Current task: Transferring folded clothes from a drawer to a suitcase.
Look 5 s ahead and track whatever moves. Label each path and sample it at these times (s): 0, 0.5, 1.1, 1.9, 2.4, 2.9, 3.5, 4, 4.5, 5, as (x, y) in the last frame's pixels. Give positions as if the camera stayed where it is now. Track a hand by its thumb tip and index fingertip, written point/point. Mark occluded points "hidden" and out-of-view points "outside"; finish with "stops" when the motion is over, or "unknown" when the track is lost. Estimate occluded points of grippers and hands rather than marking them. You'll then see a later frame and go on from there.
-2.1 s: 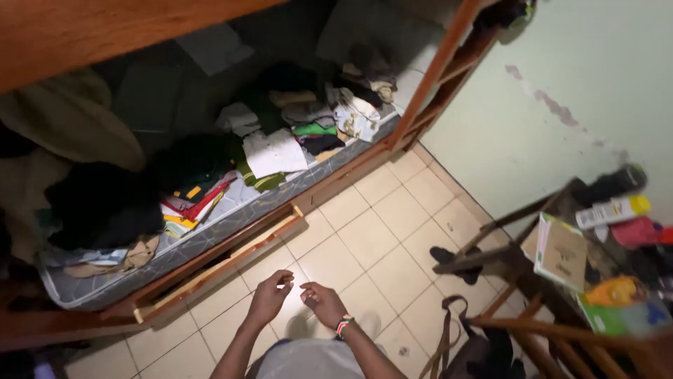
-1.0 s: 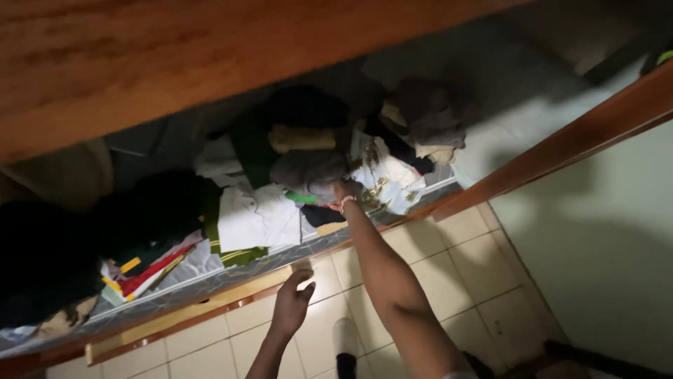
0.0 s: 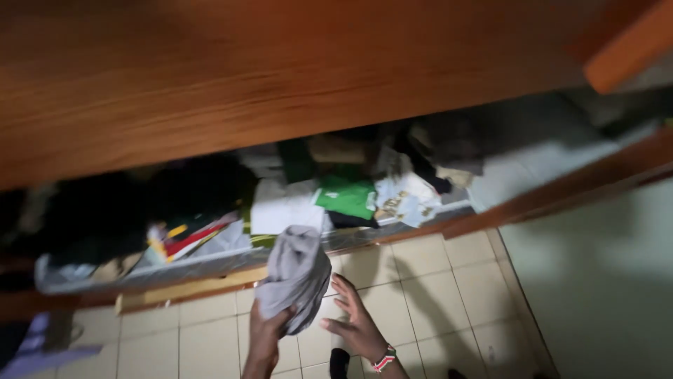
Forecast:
light grey garment: (294, 276) outside hidden hidden outside outside outside outside outside outside
left hand: (292, 309)/(277, 279) outside outside outside outside outside outside outside outside outside
right hand: (322, 322)/(336, 275) outside/(209, 361) outside outside outside outside outside outside outside outside

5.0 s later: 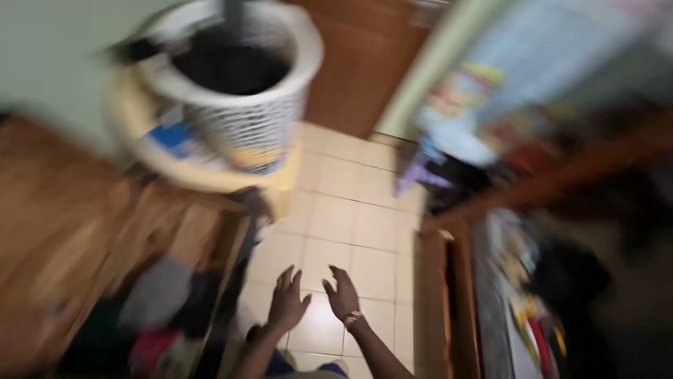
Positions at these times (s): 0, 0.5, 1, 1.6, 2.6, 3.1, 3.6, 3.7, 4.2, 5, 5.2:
green garment with white stripes: outside outside outside outside outside outside outside outside outside outside (445, 344)
left hand: (310, 295)/(298, 270) outside outside outside outside outside outside outside outside outside outside
right hand: (323, 280)/(330, 265) outside outside outside outside outside outside outside outside outside outside

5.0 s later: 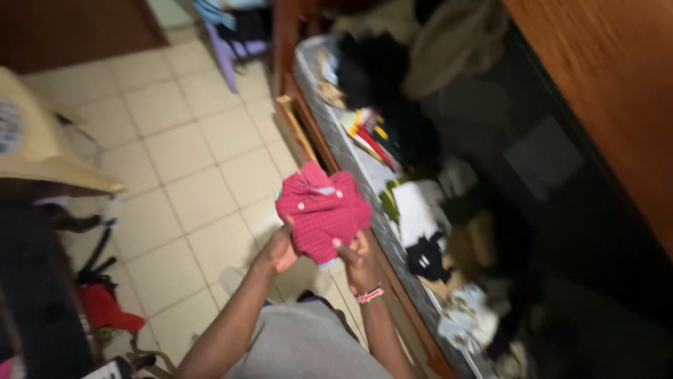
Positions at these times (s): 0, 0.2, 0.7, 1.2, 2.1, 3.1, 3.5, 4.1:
green garment with white stripes: (279, 196) (192, 186) (14, 220) outside outside outside hidden hidden
red buttoned shirt: (323, 212) (221, 207) outside outside outside outside outside outside
left hand: (289, 215)/(313, 206) (231, 220)/(237, 200) (68, 235)/(76, 222) outside outside outside outside outside
right hand: (338, 239)/(341, 217) (259, 241)/(273, 218) (45, 243)/(45, 191) outside outside outside outside outside

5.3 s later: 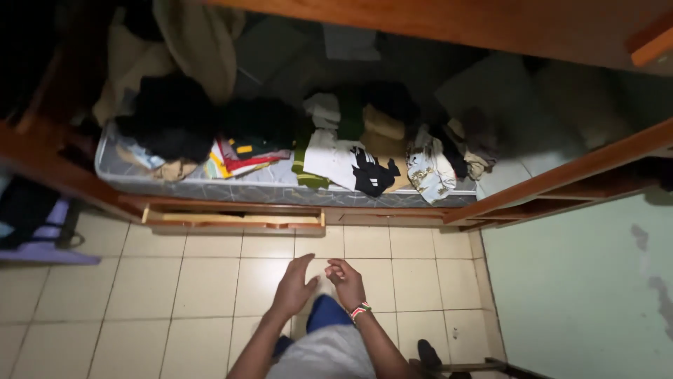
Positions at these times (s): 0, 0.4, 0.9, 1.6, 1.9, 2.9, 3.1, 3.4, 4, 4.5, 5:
black Benzema 9 jersey: (373, 174) (373, 174) (367, 171) (357, 198) (305, 248) outside outside outside outside outside outside
left hand: (316, 278)/(311, 254) (326, 228)/(321, 208) (338, 197)/(330, 183) (344, 215)/(332, 187) (312, 248)/(307, 208) outside outside outside outside outside outside
right hand: (326, 270)/(327, 262) (335, 219)/(335, 214) (361, 191)/(363, 180) (371, 189)/(369, 185) (326, 235)/(314, 216) (196, 246)/(171, 243) (186, 251)/(169, 243) (154, 285)/(131, 277) (104, 350)/(114, 329) (54, 359)/(30, 340) outside

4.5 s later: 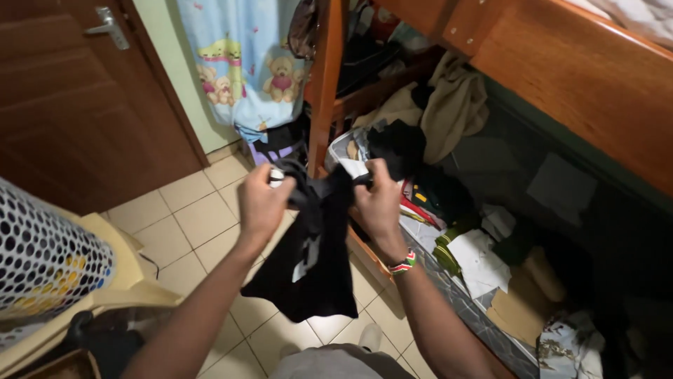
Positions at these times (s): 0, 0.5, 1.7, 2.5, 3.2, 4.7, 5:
black Benzema 9 jersey: (313, 247) (297, 222) (234, 277) outside outside hidden hidden
left hand: (290, 178)/(280, 182) (241, 198)/(266, 191) (179, 299)/(168, 285) outside outside (223, 326)/(221, 323) (303, 271)/(304, 267)
right hand: (360, 182)/(365, 166) (307, 204)/(308, 176) (246, 277)/(231, 276) outside outside (283, 290)/(279, 284) (355, 286)/(348, 277)

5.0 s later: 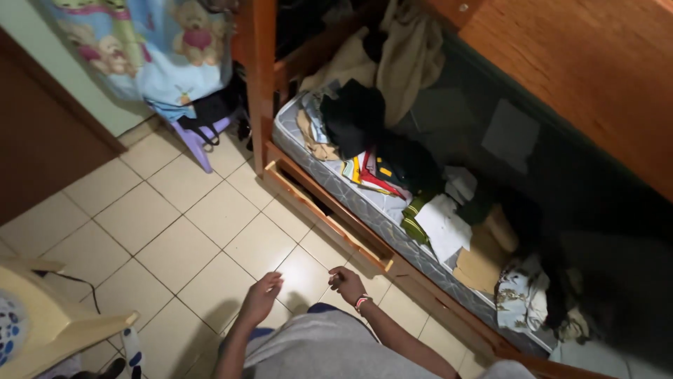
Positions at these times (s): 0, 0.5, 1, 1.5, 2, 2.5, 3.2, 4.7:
dark charcoal garment: (352, 135) (352, 135) (348, 134) (362, 142) (276, 202) (189, 246) (126, 354) outside
left hand: (279, 284)/(279, 277) (301, 241)/(303, 228) (295, 196)/(290, 182) (295, 196)/(290, 190) (244, 196)/(255, 190) (168, 277)/(157, 263) outside outside
right hand: (336, 284)/(327, 276) (310, 239)/(306, 233) (328, 139)/(351, 125) (367, 118)/(377, 113) (303, 162)/(287, 163) (214, 223)/(184, 254) (140, 339)/(115, 340) outside

